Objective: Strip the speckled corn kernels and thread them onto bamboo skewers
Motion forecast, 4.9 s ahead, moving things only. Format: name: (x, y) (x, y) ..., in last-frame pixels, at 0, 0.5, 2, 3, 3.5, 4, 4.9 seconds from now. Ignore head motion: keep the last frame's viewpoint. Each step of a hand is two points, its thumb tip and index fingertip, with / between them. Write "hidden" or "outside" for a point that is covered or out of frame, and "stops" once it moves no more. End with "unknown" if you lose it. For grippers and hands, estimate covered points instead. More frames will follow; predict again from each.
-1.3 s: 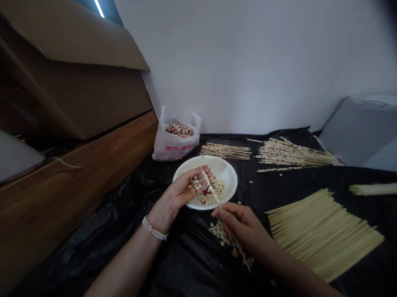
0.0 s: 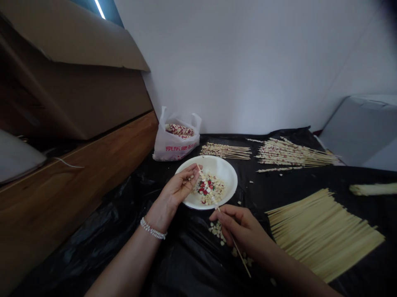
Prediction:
left hand: (195, 174)/(195, 161) (192, 166)/(194, 160) (192, 166)/(193, 162) (194, 167)/(194, 163) (198, 168)/(199, 164) (200, 173)/(203, 167) (193, 168)/(195, 163)

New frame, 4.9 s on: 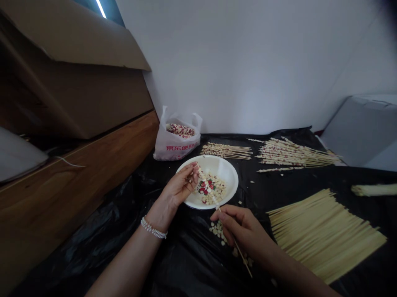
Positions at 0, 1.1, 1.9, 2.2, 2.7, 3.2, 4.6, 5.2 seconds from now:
left hand: (194, 168)/(196, 163) (194, 166)/(195, 161) (195, 168)/(196, 162) (190, 163)/(195, 162) (197, 167)/(197, 164) (199, 179)/(202, 165) (194, 169)/(194, 162) (194, 168)/(193, 161)

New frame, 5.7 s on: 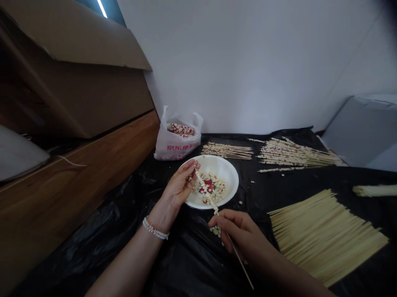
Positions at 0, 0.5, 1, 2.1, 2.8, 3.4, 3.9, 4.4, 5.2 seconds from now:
bamboo skewer threaded with kernels: (219, 217) (219, 216) (219, 217) (221, 210) (216, 208) stops
left hand: (196, 167)/(194, 161) (191, 164)/(194, 163) (198, 167)/(197, 164) (202, 175)/(203, 163) (196, 164)/(196, 159) (196, 163)/(196, 159) stops
right hand: (213, 218)/(209, 228) (213, 217)/(210, 228) (213, 219)/(209, 229) (217, 211)/(212, 222) (211, 207)/(207, 223) stops

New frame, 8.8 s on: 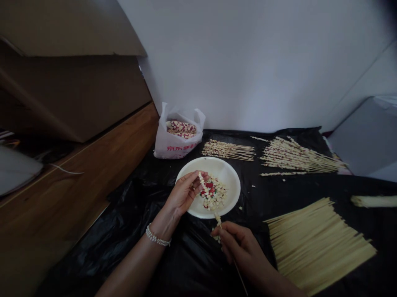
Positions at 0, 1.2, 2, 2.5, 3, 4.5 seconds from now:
bamboo skewer threaded with kernels: (221, 225) (235, 190) hidden hidden hidden hidden
handful of speckled corn kernels: (192, 188) (198, 182) hidden hidden (203, 183) hidden
left hand: (198, 173)/(203, 172) (204, 185)/(205, 171) (205, 183)/(206, 174) (205, 182)/(207, 174) (207, 184)/(208, 175) (206, 181)/(207, 175)
right hand: (218, 229)/(211, 240) (233, 196)/(226, 193) unknown

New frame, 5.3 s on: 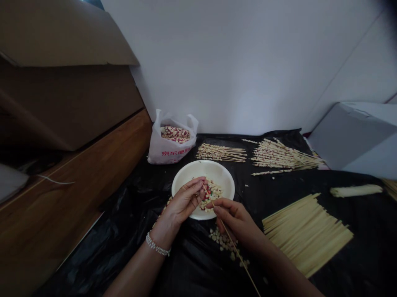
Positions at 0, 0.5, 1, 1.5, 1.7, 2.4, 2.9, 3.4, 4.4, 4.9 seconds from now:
bare bamboo skewer: (230, 237) (229, 236) (230, 235) (228, 237) (227, 236) (227, 234) (226, 234) (225, 235) (222, 208) (222, 214)
left hand: (203, 184)/(203, 178) (204, 185)/(204, 179) (209, 186)/(207, 182) (204, 181)/(205, 180) (201, 179)/(203, 178) (204, 181)/(206, 180) (205, 182)/(207, 182) (208, 184)/(211, 185) (208, 184)/(213, 186) (201, 185)/(203, 176)
right hand: (213, 206)/(206, 208) (214, 205)/(207, 207) (215, 204)/(208, 207) (212, 211)/(205, 214) (212, 212)/(206, 217) (214, 210)/(207, 213) (214, 209)/(207, 212) (212, 208)/(206, 211) (216, 204)/(211, 211) (216, 207)/(210, 214)

